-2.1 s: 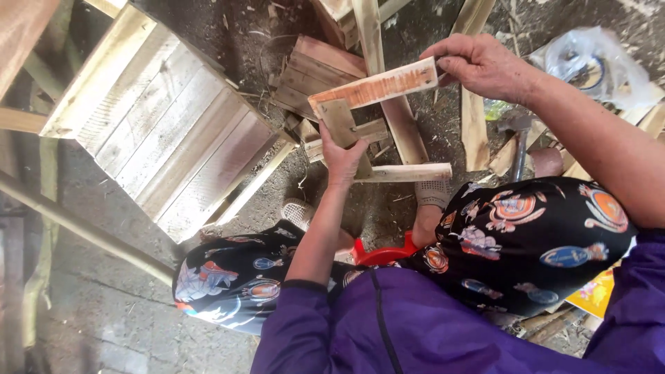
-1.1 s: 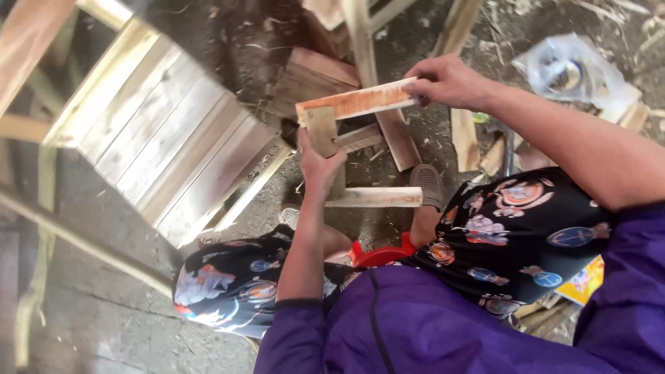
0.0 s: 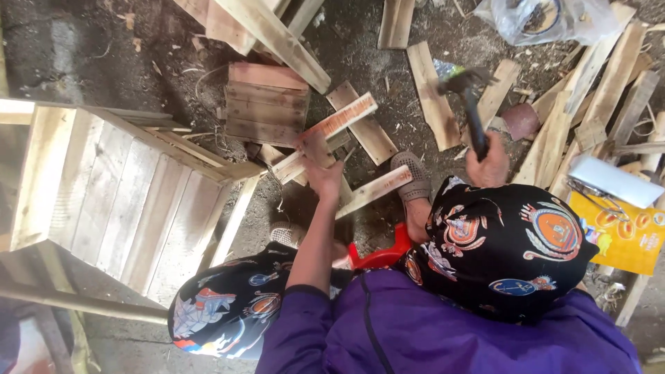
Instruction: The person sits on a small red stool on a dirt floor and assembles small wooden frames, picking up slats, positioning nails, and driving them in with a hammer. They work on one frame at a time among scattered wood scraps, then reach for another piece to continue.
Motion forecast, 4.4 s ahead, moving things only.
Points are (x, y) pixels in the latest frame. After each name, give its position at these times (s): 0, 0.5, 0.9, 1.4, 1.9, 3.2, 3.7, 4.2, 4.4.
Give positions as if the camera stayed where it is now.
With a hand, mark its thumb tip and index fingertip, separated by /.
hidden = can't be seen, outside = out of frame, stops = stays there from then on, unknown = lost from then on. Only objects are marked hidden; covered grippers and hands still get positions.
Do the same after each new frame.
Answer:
black claw hammer: (473, 112) (405, 110) (396, 110) (391, 108) (447, 110) (454, 121) stops
short wooden slat: hidden hidden hidden hidden hidden (549, 154) (488, 102) (426, 120) (412, 121)
left hand: (341, 167)/(305, 158) (349, 167)/(308, 160) (346, 167)/(307, 166) (348, 170)/(307, 167) (340, 171)/(308, 168) (347, 160)/(306, 153) (339, 167)/(301, 161) (326, 172)/(296, 162) (336, 171)/(311, 157)
right hand: (471, 150)/(482, 134) (416, 138)/(417, 116) (413, 134)/(413, 112) (415, 134)/(412, 113) (446, 144)/(454, 122) (532, 182)/(550, 181) (475, 128)/(495, 121) (438, 157)/(450, 128) (425, 155)/(434, 127)

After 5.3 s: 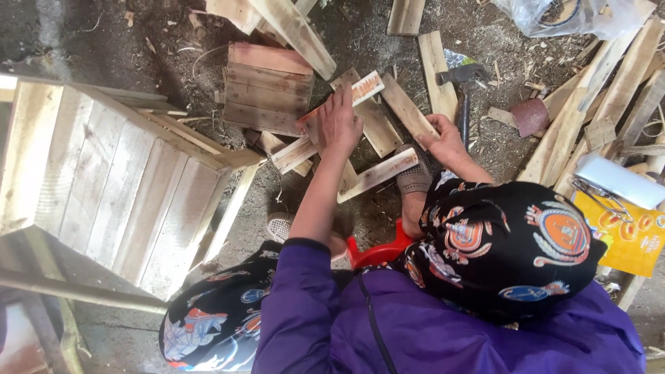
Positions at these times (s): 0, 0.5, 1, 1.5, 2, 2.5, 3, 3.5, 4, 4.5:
U-shaped wooden frame: (348, 145) (351, 141) (343, 145) (320, 152) (325, 177) (323, 186) (309, 198) (326, 188) (324, 206) (338, 220)
short wooden slat: (409, 112) (414, 106) (413, 112) (424, 80) (362, 109) (337, 119) (346, 114) (366, 95) (377, 85) (377, 91)
left hand: (361, 120)/(347, 84) (354, 115)/(346, 93) (351, 123)/(346, 106) (336, 147)/(355, 126) (361, 163)/(367, 149) (368, 168)/(368, 159) (363, 171)/(367, 161) (331, 192)/(326, 182) (357, 214)/(357, 211) (376, 219)/(383, 208)
right hand: (419, 137)/(424, 119) (427, 129)/(432, 112) (423, 138)/(430, 122) (451, 123)/(450, 92) (384, 135)/(373, 114) (363, 143)/(360, 137) (366, 133)/(364, 123) (384, 111)/(381, 110) (385, 113)/(388, 108) (384, 120)/(389, 111)

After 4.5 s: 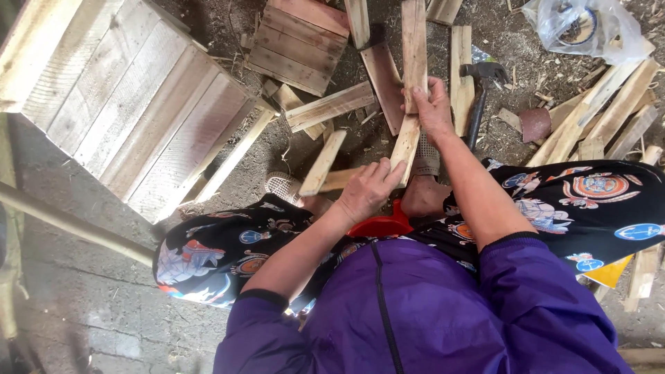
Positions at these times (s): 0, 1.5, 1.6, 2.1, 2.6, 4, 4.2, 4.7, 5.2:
U-shaped wooden frame: (353, 171) (361, 156) (357, 144) (348, 112) (343, 122) (363, 103) (364, 103) (372, 94) (366, 96)
short wooden slat: (415, 56) (432, 62) (435, 64) (477, 51) (511, 109) (516, 140) stops
left hand: (391, 176)/(401, 165) (400, 158)/(403, 149) (392, 143)/(392, 137) (308, 92)/(311, 86) (310, 97)/(315, 96) (340, 88)/(338, 108) (336, 95)/(323, 104) (385, 125)/(381, 115) (393, 131)/(392, 113)
right hand: (415, 86)/(420, 79) (434, 85)/(436, 83) (439, 86)/(441, 84) (494, 55)/(493, 51) (521, 130)/(524, 123) (580, 71)/(573, 68) (591, 35)/(594, 37) (569, 31)/(575, 29) (587, 31)/(589, 28)

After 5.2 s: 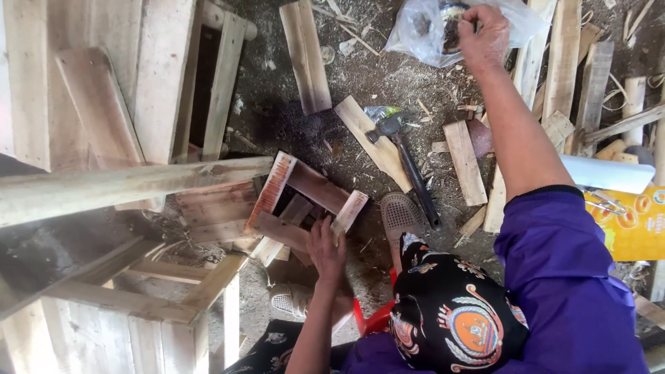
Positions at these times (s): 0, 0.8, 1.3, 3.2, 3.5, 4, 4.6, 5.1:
U-shaped wooden frame: (296, 220) (296, 219) (295, 219) (298, 219) (299, 216) (310, 217) (317, 212) (322, 204)
left hand: (340, 232)/(329, 218) (339, 230)/(329, 218) (340, 232)/(332, 219) (349, 228)/(338, 205) (350, 230)/(340, 208) (361, 230)/(352, 206) (356, 193)/(313, 184) (373, 219)/(362, 196)
right hand: (466, 24)/(464, 24) (428, 44)/(429, 43) (448, 29)/(446, 23) (449, 45)/(447, 44) (380, 157)/(383, 160) (403, 169)/(404, 169) (417, 177)/(419, 178) (431, 164)/(432, 165)

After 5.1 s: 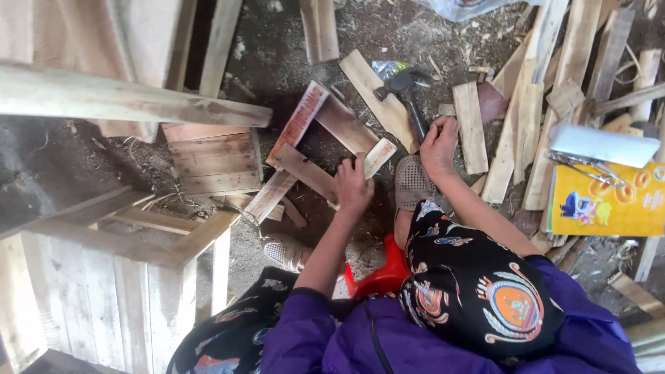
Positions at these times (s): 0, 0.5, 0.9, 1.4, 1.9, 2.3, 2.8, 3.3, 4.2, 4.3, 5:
U-shaped wooden frame: (320, 161) (315, 142) stops
black claw hammer: (415, 112) (439, 99) (449, 101) (499, 90) (495, 111) stops
pale notched wooden slat: (379, 101) (379, 101) (386, 101) (417, 81) stops
left hand: (371, 181)/(362, 155) (366, 165)/(354, 131) (380, 102)/(357, 77) (422, 106)/(421, 77) (366, 159)/(362, 131) (370, 163)/(360, 132) (377, 138)/(373, 131) (376, 132)/(375, 127) (376, 132)/(375, 130) stops
right hand: (435, 124)/(437, 126) (466, 104)/(466, 105) (478, 108)/(478, 107) (526, 107)/(526, 107) (441, 113)/(437, 117) (381, 134)/(382, 132) (376, 134)/(375, 134) (385, 131)/(382, 126) (447, 129)/(446, 122) (447, 129)/(446, 121) (404, 137)/(401, 134)

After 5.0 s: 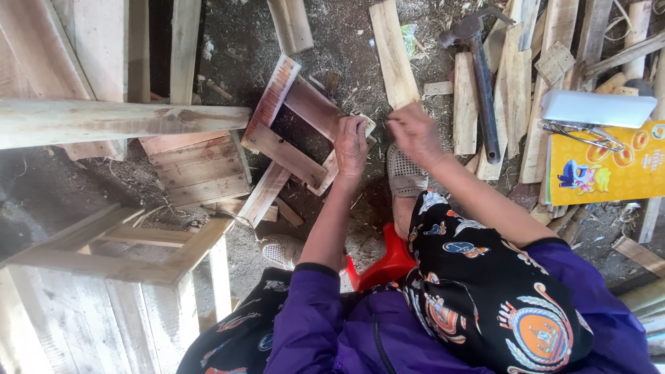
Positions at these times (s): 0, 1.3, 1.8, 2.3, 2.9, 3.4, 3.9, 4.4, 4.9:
black claw hammer: (483, 85) (482, 70) (466, 99) (398, 143) (396, 140) (398, 142) (397, 139) (388, 145) (393, 154)
left hand: (363, 123)/(363, 121) (366, 122)/(363, 120) (363, 123)/(364, 123) (364, 125)/(366, 125) (369, 127)/(365, 128) (368, 127)/(366, 129) (374, 141)/(357, 118) (369, 143)/(359, 121) (360, 142)/(352, 124)
right hand: (390, 123)/(386, 120) (478, 90)/(496, 69) (442, 112)/(458, 106) (395, 158)/(397, 146) (397, 158)/(399, 144) (396, 165)/(397, 152) (398, 157)/(402, 147) (395, 160)/(400, 148) (400, 170)/(409, 156)

